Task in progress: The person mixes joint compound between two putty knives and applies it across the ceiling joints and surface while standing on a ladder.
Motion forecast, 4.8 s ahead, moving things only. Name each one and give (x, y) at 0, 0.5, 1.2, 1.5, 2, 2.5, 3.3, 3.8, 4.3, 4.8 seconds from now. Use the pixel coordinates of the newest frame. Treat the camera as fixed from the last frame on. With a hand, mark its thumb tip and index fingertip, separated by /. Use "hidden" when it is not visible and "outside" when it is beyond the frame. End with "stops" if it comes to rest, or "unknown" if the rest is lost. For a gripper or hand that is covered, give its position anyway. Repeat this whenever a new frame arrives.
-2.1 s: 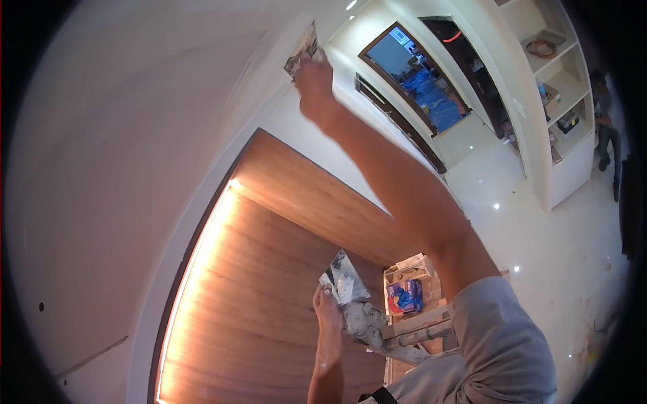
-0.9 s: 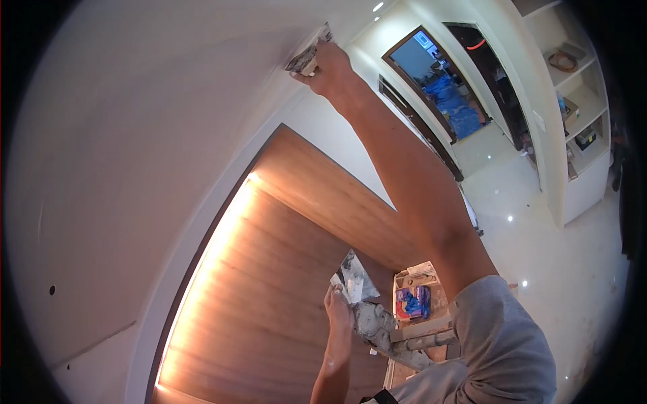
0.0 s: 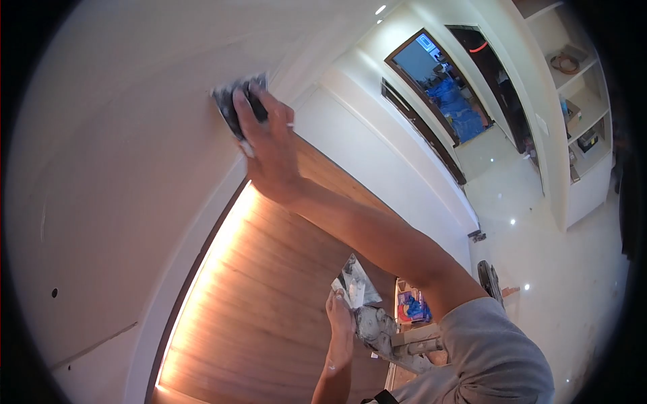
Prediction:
dark steel putty knife: (239, 101) (294, 60) (299, 82) (196, 84) (80, 349) (80, 301) hidden (56, 301) (410, 256) (411, 278)
steel putty knife with a lump of compound: (355, 283) (355, 283) (354, 283) (351, 289) hidden hidden hidden (356, 284) (361, 284) (365, 292)
right hand: (253, 127)/(251, 86) (310, 42)/(290, 47) (304, 74)/(297, 70) (162, 88)/(198, 77) (109, 353)/(65, 365) (91, 304)/(60, 328) unknown

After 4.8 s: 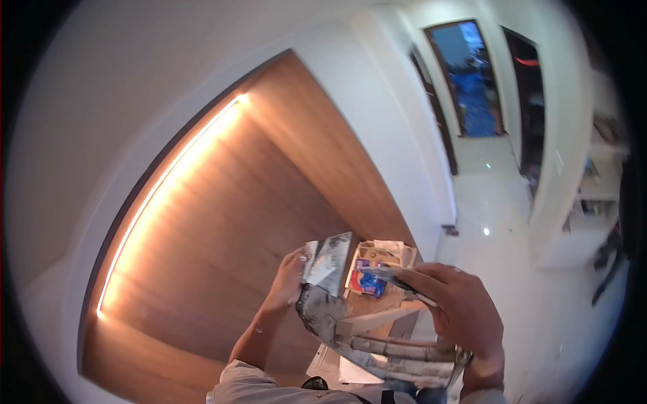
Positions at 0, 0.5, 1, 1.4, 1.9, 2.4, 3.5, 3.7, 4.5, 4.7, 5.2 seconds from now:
dark steel putty knife: (394, 280) (404, 280) (400, 283) (400, 279) (405, 282) (408, 270) (424, 119) (380, 179) outside outside outside
steel putty knife with a lump of compound: (327, 263) (324, 263) (325, 263) (325, 263) (329, 260) (331, 263) (321, 264) (315, 256) outside (473, 399) (468, 394)
wooden stepladder: (394, 349) (394, 350) (399, 351) (399, 350) (396, 346) (399, 346) (408, 336) stops
left hand: (307, 254)/(318, 250) (303, 256)/(313, 248) (302, 256)/(303, 245) (303, 257)/(312, 245) (302, 256)/(313, 246) (301, 257)/(314, 244) (298, 260)/(311, 264) (290, 258)/(304, 250) (463, 396)/(468, 392) (485, 390)/(483, 386) (478, 391)/(471, 393)
right hand: (429, 302)/(404, 273) (439, 296)/(418, 271) (441, 300)/(415, 278) (434, 294)/(418, 278) (428, 295)/(416, 281) (423, 288)/(426, 266) (454, 126)/(437, 99) (398, 188)/(393, 151) outside outside outside/(462, 403)

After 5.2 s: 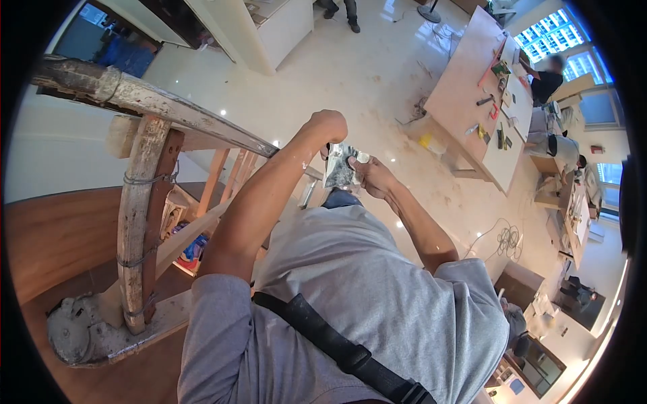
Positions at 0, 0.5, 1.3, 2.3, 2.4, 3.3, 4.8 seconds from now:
dark steel putty knife: (345, 168) (393, 156) (378, 152) (390, 158) (403, 137) (408, 160) (370, 178)
steel putty knife with a lump of compound: (329, 149) (344, 119) (345, 130) (343, 124) (340, 118) (347, 140) (341, 163)
left hand: (331, 134)/(329, 145) (330, 105)/(328, 108) (320, 128)/(329, 123) (321, 115)/(330, 109) (316, 116)/(324, 111) (331, 137)/(332, 120) (338, 143)/(348, 141)
right hand: (350, 157)/(343, 161) (408, 149)/(395, 145) (373, 159)/(371, 137) (400, 149)/(393, 147) (413, 137)/(403, 139) (419, 167)/(407, 157) (381, 210)/(367, 193)

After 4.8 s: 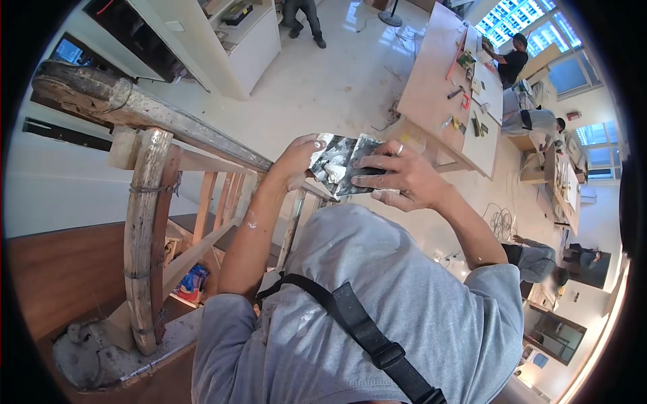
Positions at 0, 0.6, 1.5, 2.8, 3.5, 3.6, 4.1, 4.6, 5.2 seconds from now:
dark steel putty knife: (362, 167) (372, 164) (363, 140) (376, 146) (433, 81) (416, 39) hidden hidden hidden
steel putty knife with a lump of compound: (331, 163) (338, 158) (331, 128) (340, 153) (322, 127) (273, 157) hidden hidden hidden
left hand: (326, 144)/(333, 142) (333, 142)/(341, 138) (311, 134)/(318, 126) (330, 138)/(337, 134) (273, 130)/(268, 108) (209, 174)/(210, 150) unknown
right hand: (378, 195)/(361, 182) (386, 194)/(370, 179) (371, 152)/(359, 133) (395, 177)/(376, 164) (469, 88)/(432, 84) (467, 46)/(436, 26) unknown

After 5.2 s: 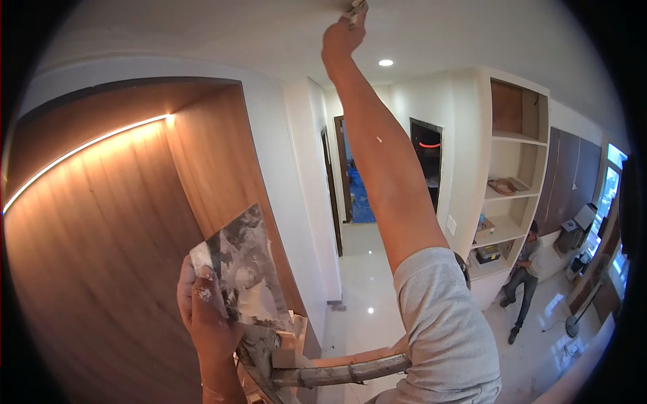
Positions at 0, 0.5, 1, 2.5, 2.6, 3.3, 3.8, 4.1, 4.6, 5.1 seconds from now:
dark steel putty knife: (355, 10) (351, 7) (361, 10) (357, 3) (364, 15) outside hidden hidden hidden hidden
steel putty knife with a lump of compound: (243, 271) (239, 271) (237, 272) (233, 271) (230, 273) (229, 270) (233, 267) (233, 268) stops
left hand: (205, 267)/(214, 247) (200, 269)/(212, 248) (198, 272)/(208, 252) (195, 275)/(203, 252) (194, 277)/(203, 254) (197, 272)/(202, 254) (202, 267)/(210, 256) stops
right hand: (350, 14)/outside (339, 10)/outside (354, 13)/(360, 6) outside (366, 2)/(367, 7) outside unknown

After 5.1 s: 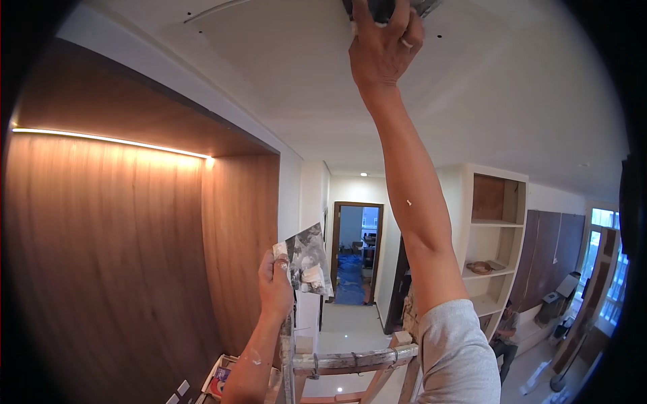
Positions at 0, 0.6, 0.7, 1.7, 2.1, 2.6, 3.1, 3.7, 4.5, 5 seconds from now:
dark steel putty knife: (387, 8) (414, 11) (340, 11) (517, 44) (449, 43) (480, 59) (357, 33) (371, 29) (447, 46) (473, 64)
right hand: (374, 22)/outside (393, 24)/outside (336, 24)/outside (485, 46)/(508, 37) (448, 49)/(438, 15) (463, 64)/(470, 39) (345, 39)/(330, 6) (362, 48)/(348, 12) (430, 57)/(419, 38) (446, 68)/(466, 61)

